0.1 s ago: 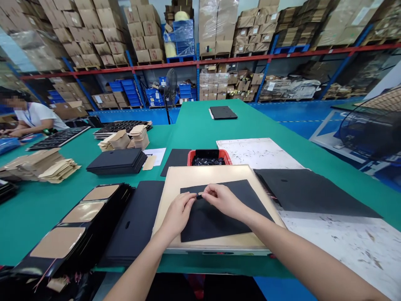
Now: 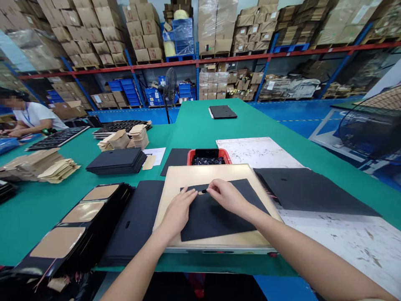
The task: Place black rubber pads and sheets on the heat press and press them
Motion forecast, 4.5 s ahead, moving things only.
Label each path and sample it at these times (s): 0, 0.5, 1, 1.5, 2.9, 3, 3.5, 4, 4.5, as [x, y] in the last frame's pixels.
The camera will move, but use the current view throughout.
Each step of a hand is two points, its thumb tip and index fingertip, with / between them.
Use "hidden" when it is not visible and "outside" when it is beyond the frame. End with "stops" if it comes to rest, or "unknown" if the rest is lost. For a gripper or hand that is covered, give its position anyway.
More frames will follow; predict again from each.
black three-window panel sheet: [222, 212] [222, 220] stops
small black oval rubber pad: [204, 191] [202, 199] stops
left hand: [187, 202]/[198, 194] [185, 218]/[198, 206] [186, 218]/[199, 206] [186, 218]/[198, 206] [186, 215]/[199, 200] [186, 214]/[200, 200] [193, 213]/[205, 200] [189, 214]/[200, 202] [189, 217]/[199, 204]
right hand: [210, 190]/[211, 195] [205, 197]/[207, 203] [204, 200]/[207, 205] [204, 199]/[207, 205] [214, 193]/[214, 197] [214, 193]/[213, 197] [212, 193]/[212, 197] [213, 204]/[204, 201] [214, 205]/[202, 196]

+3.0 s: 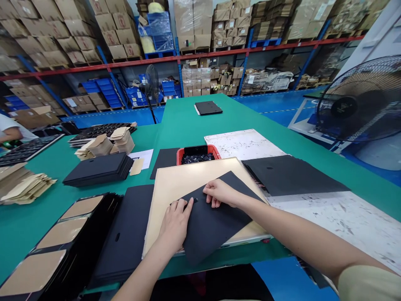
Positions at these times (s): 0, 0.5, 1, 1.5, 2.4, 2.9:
black three-window panel sheet: [214, 216] [215, 215] [216, 215] [216, 214] [213, 197] [212, 199]
left hand: [179, 216]/[192, 199] [186, 214]/[197, 199] [182, 216]/[193, 201] [182, 219]/[191, 204] [190, 234]/[187, 191] [188, 233]/[187, 191]
right hand: [205, 191]/[205, 195] [204, 191]/[204, 195] [205, 202]/[196, 200] [206, 202]/[194, 196] [198, 265]/[187, 231] [261, 197]/[259, 188]

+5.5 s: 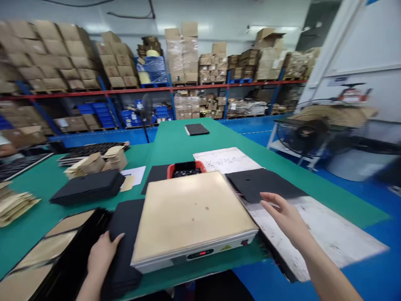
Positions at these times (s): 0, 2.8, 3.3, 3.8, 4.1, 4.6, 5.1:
black backing sheet with oval hole: [124, 239] [182, 216] [196, 211] [199, 210] [195, 224] hidden hidden
black three-window panel sheet: [50, 248] [46, 273] [90, 232] [128, 195] [182, 195] [198, 204] [199, 206]
left hand: [120, 230]/[111, 234] outside/[49, 279] unknown
right hand: [262, 199]/[260, 195] [208, 205]/[207, 203] [222, 203]/[220, 201] [196, 223]/[196, 200] [215, 202]/[215, 206] [223, 195]/[229, 202] [221, 197]/[229, 203]

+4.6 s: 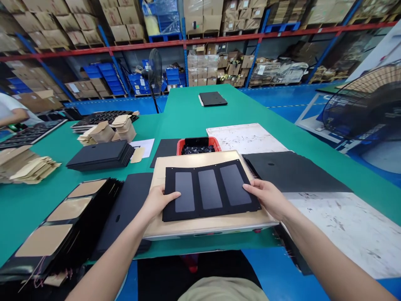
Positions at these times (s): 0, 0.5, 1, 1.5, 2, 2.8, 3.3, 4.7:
left hand: [183, 192]/[179, 189] [183, 195]/[179, 192] [183, 195]/[178, 191] [184, 193]/[177, 192] [181, 193]/[169, 197] [171, 200]/[168, 196] [170, 200]/[169, 196] [165, 187]/[169, 185]
right hand: [242, 184]/[247, 191] [239, 185]/[247, 192] [240, 186]/[250, 192] [246, 189]/[248, 193] [246, 189]/[248, 193] [246, 189]/[250, 196] [244, 189]/[250, 196] [174, 185]/[170, 186]

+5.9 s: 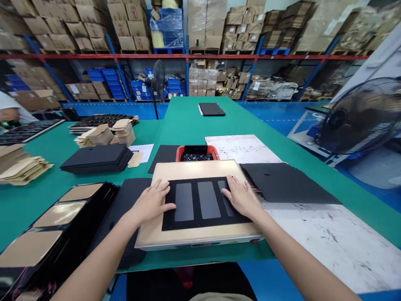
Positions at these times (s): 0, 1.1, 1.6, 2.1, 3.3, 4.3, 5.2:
left hand: [175, 203]/[172, 189] [178, 207]/[170, 187] [165, 191]/[168, 189] [163, 186]/[163, 191] [163, 231]/[183, 208] [199, 220]/[182, 194] [199, 222]/[183, 196]
right hand: [222, 189]/[224, 178] [229, 187]/[228, 176] [230, 187]/[228, 177] [229, 189]/[228, 178] [252, 208]/[237, 205] [209, 162]/[212, 164] [195, 153]/[198, 155]

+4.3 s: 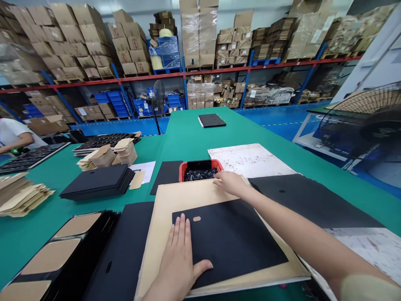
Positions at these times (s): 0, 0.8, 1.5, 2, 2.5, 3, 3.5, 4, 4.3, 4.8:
handful of small black rubber pads: hidden [205, 171] [189, 196] [190, 195] [191, 196] [193, 194] [191, 196] stops
left hand: [211, 259]/[188, 222] [211, 262]/[190, 223] [182, 211]/[183, 202] [187, 198]/[187, 198] [187, 196]/[188, 199] [187, 200]/[189, 203] [187, 219]/[197, 214] [189, 252]/[198, 230] [192, 252]/[198, 232] [192, 238]/[195, 244]
right hand: [216, 181]/[219, 183] [200, 171]/[203, 172] [199, 193]/[195, 195] [190, 192]/[190, 192] [197, 194]/[196, 196] [201, 200]/[200, 203] [201, 202]/[200, 204] [204, 198]/[202, 202] [201, 196]/[202, 197] [201, 237]/[199, 237]

